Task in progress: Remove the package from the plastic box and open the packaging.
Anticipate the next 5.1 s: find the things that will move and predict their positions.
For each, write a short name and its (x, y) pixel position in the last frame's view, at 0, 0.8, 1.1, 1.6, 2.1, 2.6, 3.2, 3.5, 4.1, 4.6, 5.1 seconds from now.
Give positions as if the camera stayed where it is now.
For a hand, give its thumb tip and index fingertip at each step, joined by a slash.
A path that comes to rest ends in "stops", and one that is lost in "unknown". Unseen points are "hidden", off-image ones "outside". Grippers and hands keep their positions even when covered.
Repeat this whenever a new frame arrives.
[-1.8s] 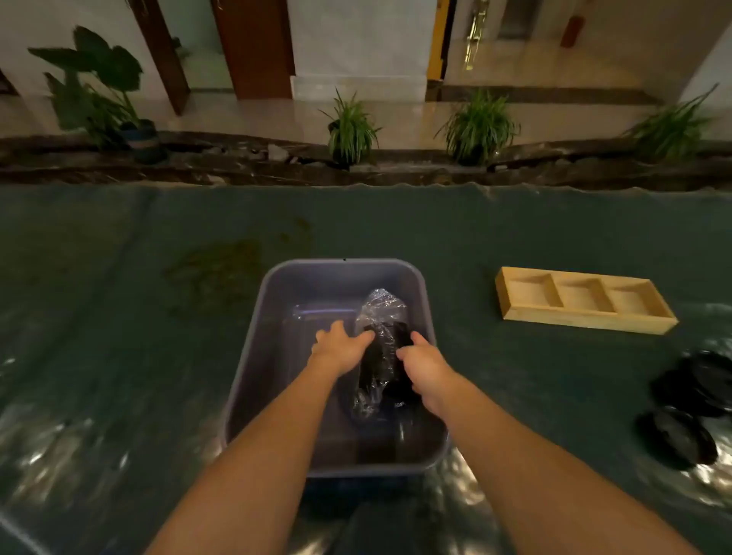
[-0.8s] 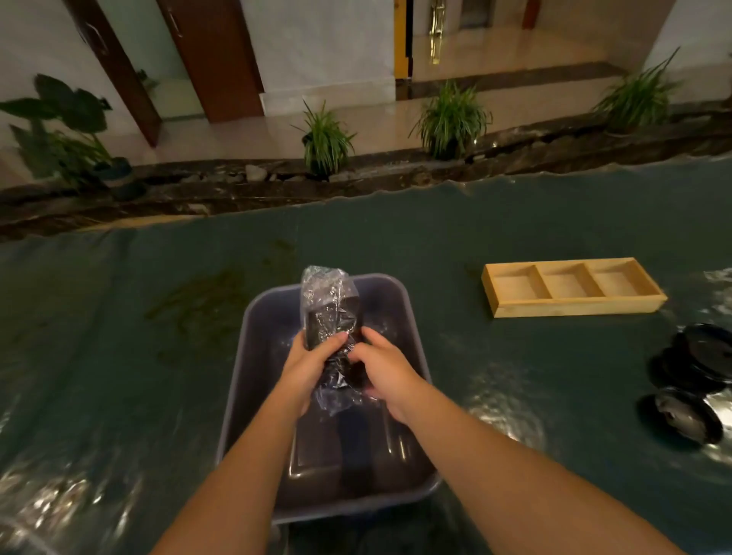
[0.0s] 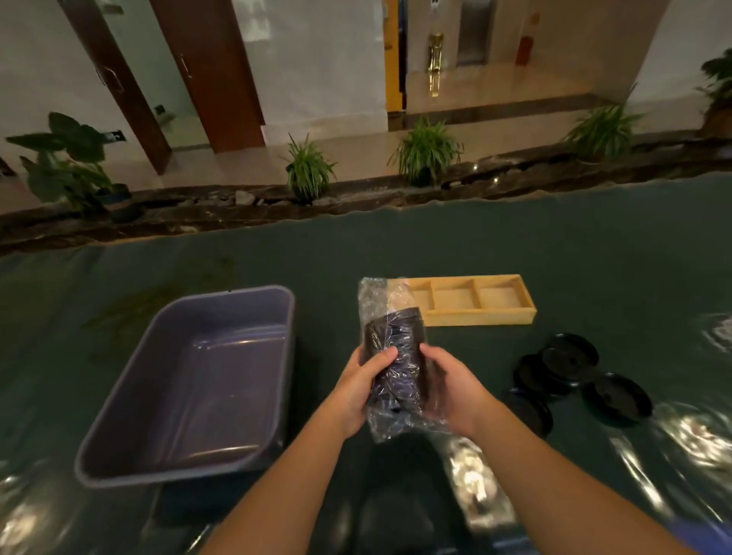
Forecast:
clear plastic bag: (393, 355) (417, 418) (406, 417) (403, 416) (386, 417) (383, 418) (385, 417) (396, 417) (412, 405) (422, 409) (389, 415)
stack of black lids: (393, 331) (417, 390) (399, 388) (377, 386) (349, 391) (348, 389) (352, 393) (371, 388) (426, 388) (437, 386) (417, 394)
stack of black lids: (396, 364) (419, 424) (403, 423) (380, 419) (351, 426) (351, 423) (354, 426) (371, 420) (429, 421) (439, 418) (419, 426)
short stack of black lids: (398, 397) (420, 455) (405, 457) (382, 452) (351, 458) (352, 457) (355, 458) (371, 453) (432, 454) (441, 452) (421, 458)
left hand: (401, 358)/(389, 344) (400, 416)/(398, 415) (372, 426)/(368, 410) (391, 407)/(357, 390) (333, 419)/(335, 422) (327, 410)/(335, 413) (325, 390)/(331, 405) (336, 382)/(342, 399) (384, 352)/(391, 373) (409, 350)/(414, 375) (334, 379)/(321, 365)
right hand: (415, 349)/(396, 357) (441, 412)/(436, 413) (440, 424)/(438, 417) (435, 426)/(433, 418) (439, 419)/(436, 419) (445, 407)/(442, 411) (453, 377)/(444, 397) (453, 411)/(448, 420) (469, 398)/(452, 418) (465, 401)/(455, 420) (461, 392)/(456, 414)

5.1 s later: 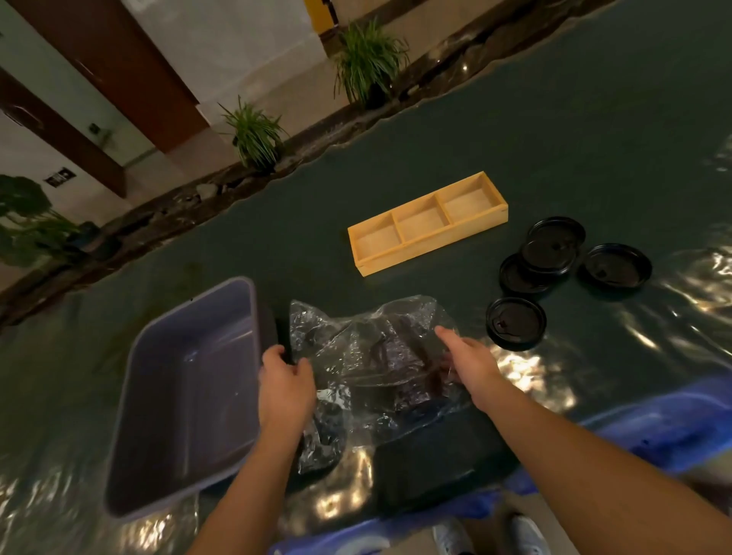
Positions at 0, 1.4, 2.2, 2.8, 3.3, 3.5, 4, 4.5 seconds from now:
clear plastic bag: (372, 372) (346, 391) (340, 385) stops
stack of black lids: (395, 341) (367, 350) (372, 356) (375, 356) (371, 346) (372, 344) stops
stack of black lids: (405, 372) (377, 381) (380, 388) (383, 385) (381, 380) (380, 381) (383, 383) (386, 385)
short stack of black lids: (414, 402) (386, 409) (389, 416) (391, 411) (388, 409) (388, 410) stops
left hand: (302, 357)/(288, 347) (351, 364)/(360, 366) (367, 372)/(358, 364) (369, 375)/(367, 364) (370, 371)/(366, 356) (369, 374)/(360, 360) (370, 374)/(365, 357) (369, 371)/(363, 355)
right hand: (439, 324)/(444, 345) (393, 338)/(389, 317) (382, 366)/(375, 349) (380, 354)/(377, 352) (374, 354)/(366, 344) (384, 354)/(375, 345) (386, 358)/(358, 325) (381, 354)/(364, 330)

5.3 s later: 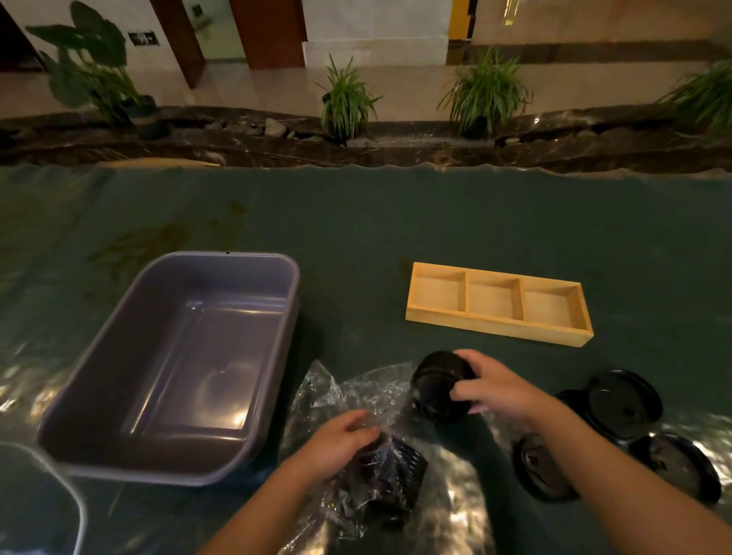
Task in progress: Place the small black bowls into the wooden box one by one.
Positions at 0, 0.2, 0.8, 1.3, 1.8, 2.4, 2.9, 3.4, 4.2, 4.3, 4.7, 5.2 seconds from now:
clear plastic bag: (357, 441) (362, 442) (364, 423) (366, 423) (362, 428) (352, 432) (351, 433) (346, 436) (352, 433) (350, 433) (357, 439) (357, 438)
stack of black lids: (443, 386) (460, 334) (437, 278) (439, 281) stops
stack of black lids: (395, 466) (395, 468) (399, 479) (397, 477) (397, 467) (403, 461) (402, 461) (410, 453) (421, 449) (441, 422) (519, 300) (487, 293)
left hand: (380, 426)/(372, 407) (387, 423)/(379, 403) (391, 424)/(381, 411) (392, 424)/(380, 413) (394, 418)/(384, 413) (395, 423)/(397, 439) (409, 480)/(403, 446) (407, 475)/(405, 459) (403, 475)/(404, 465) (401, 473)/(400, 462) (400, 470)/(396, 458) (397, 467)/(387, 453)
right hand: (450, 396)/(441, 364) (465, 344)/(464, 316) (434, 297)/(438, 266) (424, 306)/(429, 292) (454, 356)/(448, 351) (414, 484)/(407, 455) (419, 485)/(410, 467) (409, 483)/(409, 432) (437, 464)/(443, 413) (460, 440)/(453, 414) (511, 323)/(529, 301) (483, 304)/(483, 293)

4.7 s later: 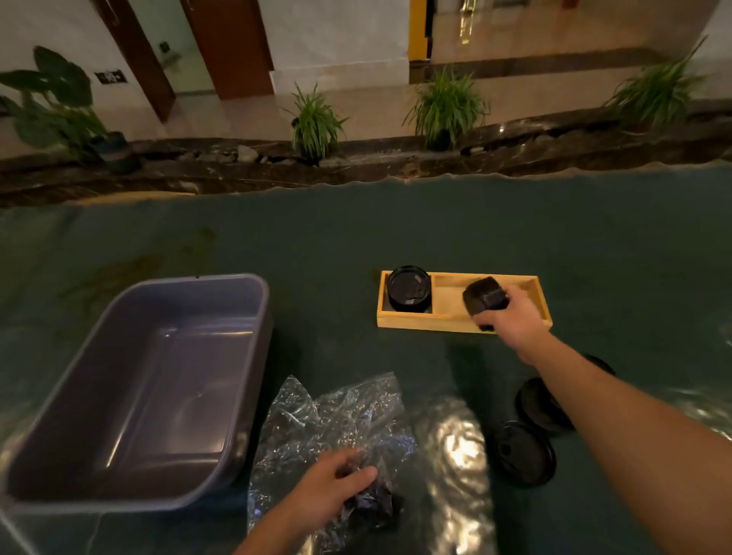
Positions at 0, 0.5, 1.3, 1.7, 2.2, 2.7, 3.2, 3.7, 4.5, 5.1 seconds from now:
clear plastic bag: (332, 446) (337, 433) (338, 442) (338, 446) (330, 451) (324, 453) (342, 457) (353, 433) (356, 448) (356, 448)
stack of black lids: (485, 299) (458, 296) stops
short stack of black lids: (373, 505) (373, 503) (374, 503) (375, 503) (374, 497) (385, 487) (490, 402) (535, 286) (517, 299) (517, 299)
right hand: (472, 319)/(486, 297) (449, 305)/(450, 294) unknown

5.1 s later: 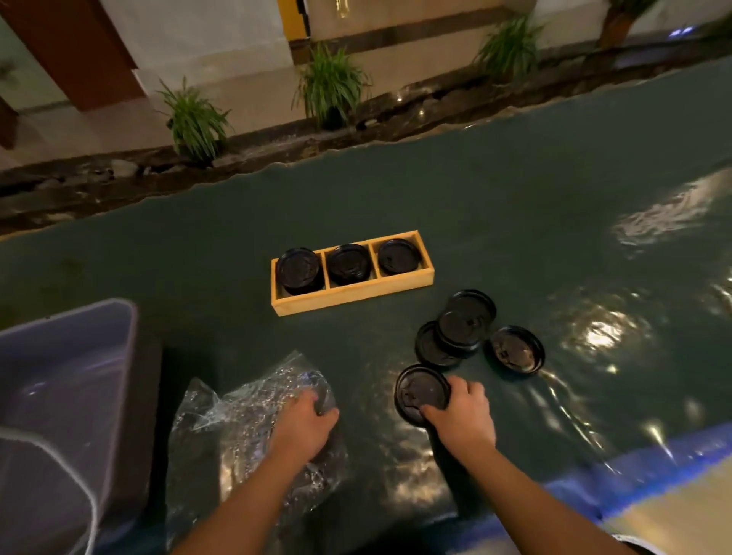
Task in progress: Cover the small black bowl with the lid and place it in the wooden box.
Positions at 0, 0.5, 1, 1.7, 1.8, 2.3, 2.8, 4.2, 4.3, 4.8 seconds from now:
black round lid: (421, 394) (402, 383) (389, 387) (369, 356) (366, 355) (370, 363) hidden hidden hidden hidden
black round lid: (462, 325) (462, 325) (462, 325) (459, 325) (458, 324) (464, 320) (385, 383) (351, 375) (352, 372) hidden
black round lid: (435, 346) (435, 346) (435, 346) (435, 346) (435, 346) (435, 346) (435, 346) (450, 347) (449, 334) (357, 364)
left hand: (335, 408)/(316, 398) (384, 350)/(419, 370) (381, 351)/(420, 370) (348, 319)/(397, 333) (343, 319)/(395, 334) (346, 329)/(394, 345) (366, 343)/(398, 349) (330, 343)/(367, 355) (330, 340)/(367, 352) (325, 330)/(379, 349)
right hand: (423, 409)/(449, 382) (415, 390)/(415, 389) (443, 367)/(436, 372) (468, 348)/(453, 314) (461, 348)/(450, 316) (483, 325)/(479, 325) (396, 372)/(397, 368) (454, 349)/(452, 353) (453, 341)/(450, 345) (367, 393)/(355, 383)

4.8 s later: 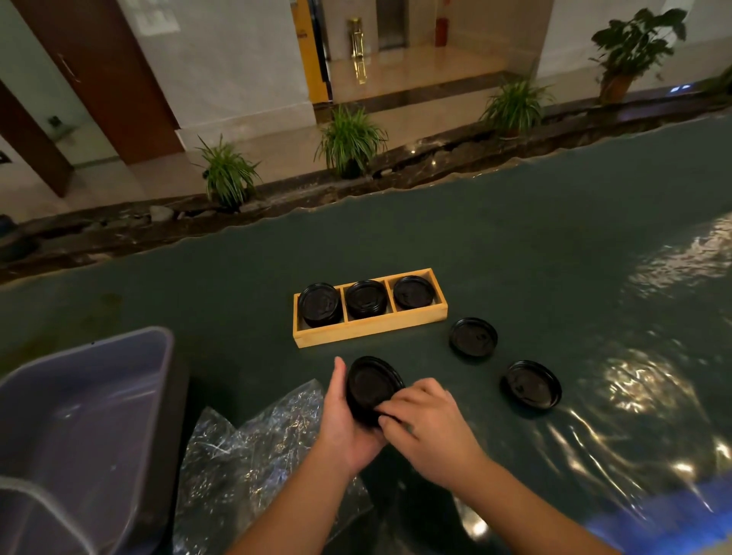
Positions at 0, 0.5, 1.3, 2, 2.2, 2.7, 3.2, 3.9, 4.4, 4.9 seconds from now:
black round lid: (374, 390) (389, 385) (383, 375) hidden hidden hidden hidden hidden hidden hidden
black round lid: (532, 385) (532, 385) (522, 349) (387, 371) (386, 370) (370, 348) (365, 331) hidden hidden hidden
black round lid: (472, 338) (472, 338) (472, 338) (472, 338) (472, 338) (469, 332) (469, 330) (355, 378) (364, 416) (350, 386)
left hand: (345, 357)/(395, 377) (364, 363)/(401, 374) (363, 355)/(400, 371) (367, 349)/(407, 368) (364, 352)/(402, 362) (344, 343)/(383, 354) (348, 336)/(384, 350) (337, 358)/(383, 372) (357, 384)/(398, 399) (341, 360)/(386, 374)
right hand: (383, 416)/(372, 407) (492, 363)/(490, 355) (511, 363)/(516, 354) (379, 414)/(371, 386) (392, 387)/(386, 364) (468, 350)/(470, 330) (459, 346)/(455, 337) (358, 409)/(339, 383) (360, 457)/(350, 420) (353, 429)/(346, 400)

